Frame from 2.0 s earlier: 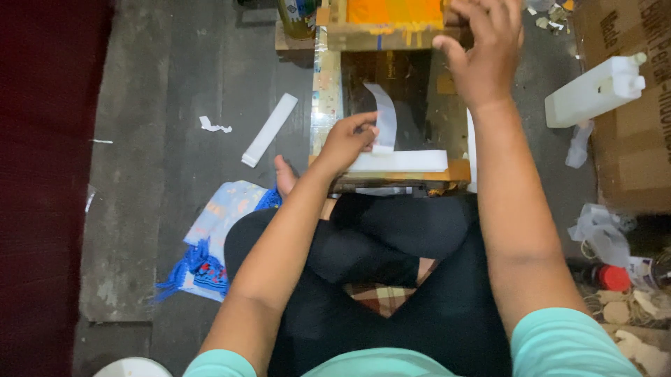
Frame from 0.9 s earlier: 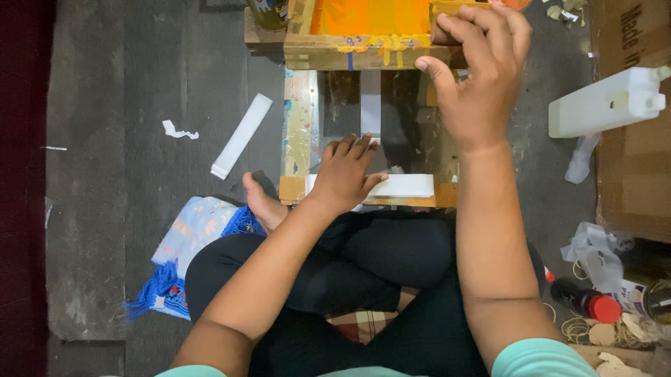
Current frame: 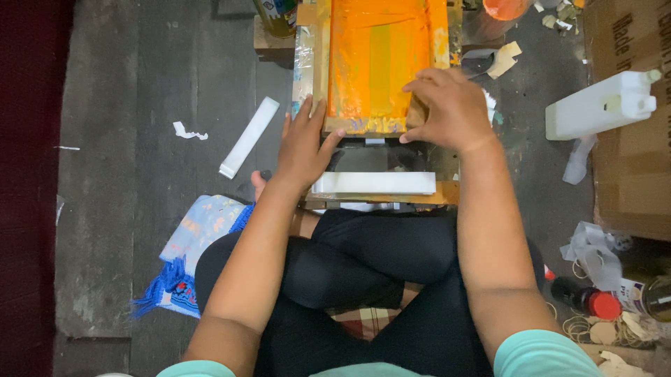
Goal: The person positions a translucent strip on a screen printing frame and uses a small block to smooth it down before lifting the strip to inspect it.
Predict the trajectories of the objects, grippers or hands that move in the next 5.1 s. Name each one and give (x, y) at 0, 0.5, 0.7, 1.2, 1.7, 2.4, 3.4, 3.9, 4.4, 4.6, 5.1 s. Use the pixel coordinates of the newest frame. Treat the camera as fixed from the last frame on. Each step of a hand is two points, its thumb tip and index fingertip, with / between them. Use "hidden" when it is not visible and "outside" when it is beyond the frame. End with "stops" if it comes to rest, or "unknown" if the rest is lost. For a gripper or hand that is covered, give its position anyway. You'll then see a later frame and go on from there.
small wooden squeegee block: (421, 109) (419, 116) (421, 115) (401, 81) (386, 85) (387, 91) (385, 119) (387, 76) (383, 100) (378, 119) (386, 80)
left hand: (341, 130)/(324, 99) (346, 135)/(326, 105) (347, 141)/(326, 111) (346, 141)/(329, 107) (348, 132)/(329, 98) (340, 131)/(329, 114) (343, 140)/(327, 122) (341, 122)/(329, 95) (340, 132)/(328, 104) (342, 142)/(327, 118) (343, 130)/(331, 103)
right hand: (404, 143)/(407, 87) (401, 150)/(403, 87) (416, 146)/(404, 90) (412, 88)/(395, 77) (393, 96)/(378, 78) (399, 96)/(387, 90) (388, 125)/(381, 119) (394, 88)/(384, 63) (387, 108)/(378, 94) (378, 124)/(373, 119) (396, 91)/(386, 70)

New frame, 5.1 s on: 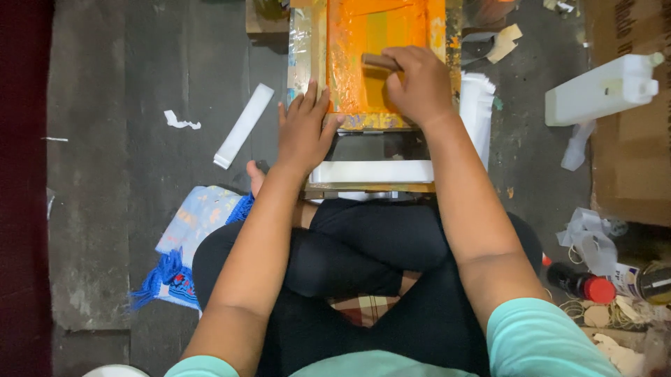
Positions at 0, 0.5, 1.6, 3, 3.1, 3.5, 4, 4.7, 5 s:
small wooden squeegee block: (385, 63) (381, 76) (386, 66) (382, 71) (381, 78) (380, 105) (384, 66) (380, 105) (386, 79)
left hand: (341, 116)/(328, 87) (338, 115)/(326, 84) (339, 111)/(327, 82) (339, 112)/(327, 84) (338, 116)/(327, 87) (340, 128)/(326, 102) (339, 112)/(328, 84) (339, 129)/(324, 105) (341, 119)/(325, 90)
right hand: (396, 74)/(385, 52) (393, 88)/(376, 70) (395, 80)/(384, 55) (389, 83)/(378, 65) (390, 88)/(377, 71) (390, 107)/(378, 108) (391, 78)/(381, 58) (387, 109)/(388, 113) (393, 88)/(383, 79)

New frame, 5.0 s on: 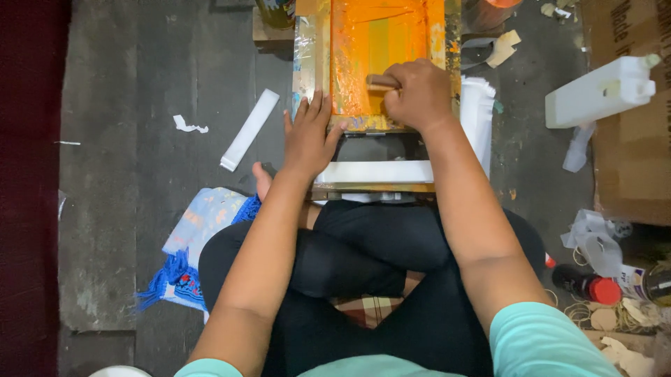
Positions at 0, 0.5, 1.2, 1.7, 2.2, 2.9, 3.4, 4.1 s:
small wooden squeegee block: (388, 83) (383, 71) (385, 84) (383, 75) (382, 103) (386, 78) (383, 97) (382, 85)
left hand: (345, 121)/(329, 94) (343, 113)/(330, 86) (347, 128)/(332, 100) (347, 112)/(330, 83) (350, 137)/(330, 112) (345, 116)/(328, 89) (347, 132)/(329, 108) (345, 122)/(330, 93)
right hand: (395, 91)/(385, 82) (390, 86)/(382, 67) (396, 89)/(383, 83) (389, 86)/(379, 69) (389, 105)/(379, 103) (391, 88)/(380, 76) (393, 102)/(380, 94) (388, 94)/(375, 80)

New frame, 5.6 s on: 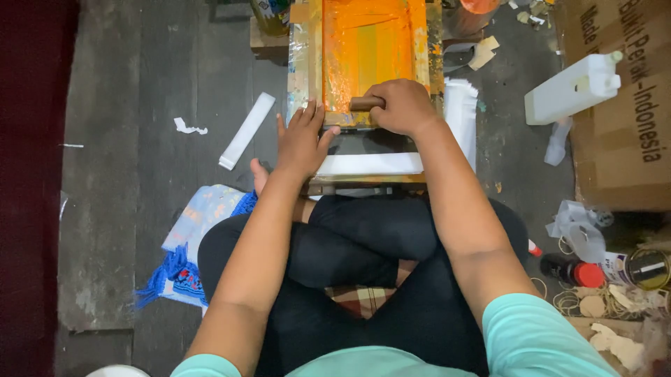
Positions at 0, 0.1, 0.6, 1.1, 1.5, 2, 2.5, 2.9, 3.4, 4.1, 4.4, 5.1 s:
small wooden squeegee block: (370, 104) (370, 103) (372, 61) (369, 95) (370, 86) (371, 70) (371, 103) (415, 113) (410, 101) (407, 104) (407, 104) (415, 88)
left hand: (339, 128)/(322, 106) (339, 128)/(322, 106) (337, 109)/(323, 84) (335, 123)/(323, 100) (340, 123)/(323, 102) (337, 111)/(322, 87) (336, 117)/(323, 104) (335, 117)/(321, 105) (337, 121)/(318, 105) (339, 123)/(321, 104) (339, 122)/(322, 105) (363, 143)/(349, 149)
right hand: (376, 107)/(372, 110) (377, 108)/(371, 107) (380, 76)/(374, 51) (375, 102)/(367, 92) (380, 92)/(370, 88) (379, 85)/(371, 64) (378, 109)/(370, 101) (435, 123)/(421, 106) (418, 120)/(412, 97) (397, 129)/(388, 92) (397, 127)/(390, 94) (397, 118)/(397, 89)

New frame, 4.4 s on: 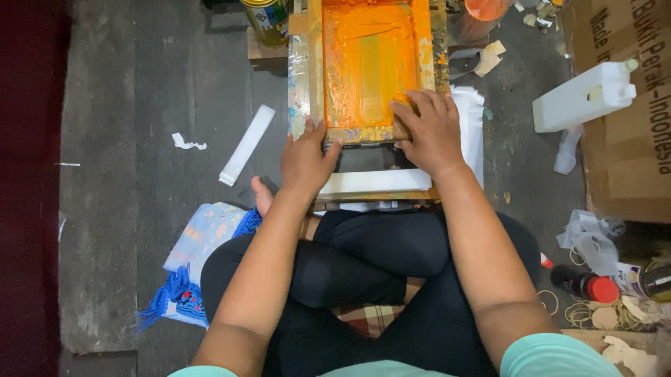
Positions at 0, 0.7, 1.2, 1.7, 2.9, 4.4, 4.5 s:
translucent plastic strip: hidden (370, 133) (370, 133) (370, 133) (360, 136) (398, 128) (400, 129)
small wooden squeegee block: (411, 120) (420, 106) (428, 79) (430, 75) (424, 89) (424, 114) (424, 114)
left hand: (341, 141)/(323, 123) (367, 164)/(353, 170) (377, 174)/(372, 154) (383, 177)/(375, 148) (359, 149)/(367, 128) (332, 126)/(327, 119) (336, 134)/(330, 125)
right hand: (401, 143)/(393, 110) (402, 134)/(401, 106) (412, 106)/(415, 88) (411, 102)/(418, 84) (407, 116)/(415, 95) (365, 151)/(371, 107) (367, 151)/(367, 111)

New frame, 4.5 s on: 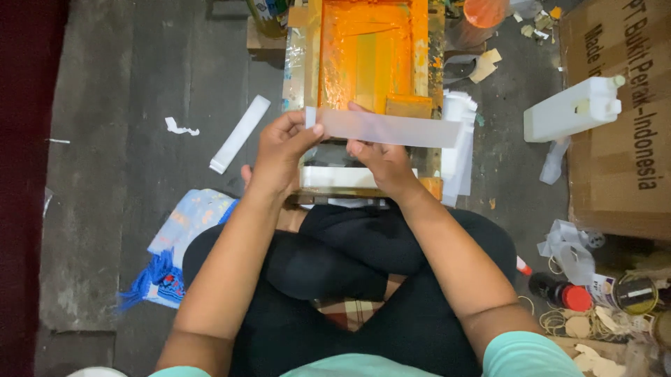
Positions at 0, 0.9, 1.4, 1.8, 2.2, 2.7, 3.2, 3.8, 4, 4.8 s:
translucent plastic strip: (384, 128) (397, 153) (387, 148) (367, 142) (349, 136) (336, 133) (323, 126) (321, 125) (306, 142) (313, 140)
left hand: (322, 128)/(317, 120) (342, 157)/(336, 151) (329, 145)/(324, 140) (309, 137)/(306, 126) (292, 133)/(292, 122) (278, 131)/(279, 118) (265, 126)/(265, 113) (291, 127)/(299, 104) (323, 138)/(329, 114) (321, 133)/(331, 115)
right hand: (351, 147)/(355, 109) (345, 149)/(336, 132) (354, 144)/(345, 127) (359, 140)/(352, 124) (362, 138)/(356, 122) (363, 137)/(358, 120) (370, 133)/(363, 116) (379, 128)/(364, 113) (364, 137)/(348, 120) (366, 136)/(359, 117)

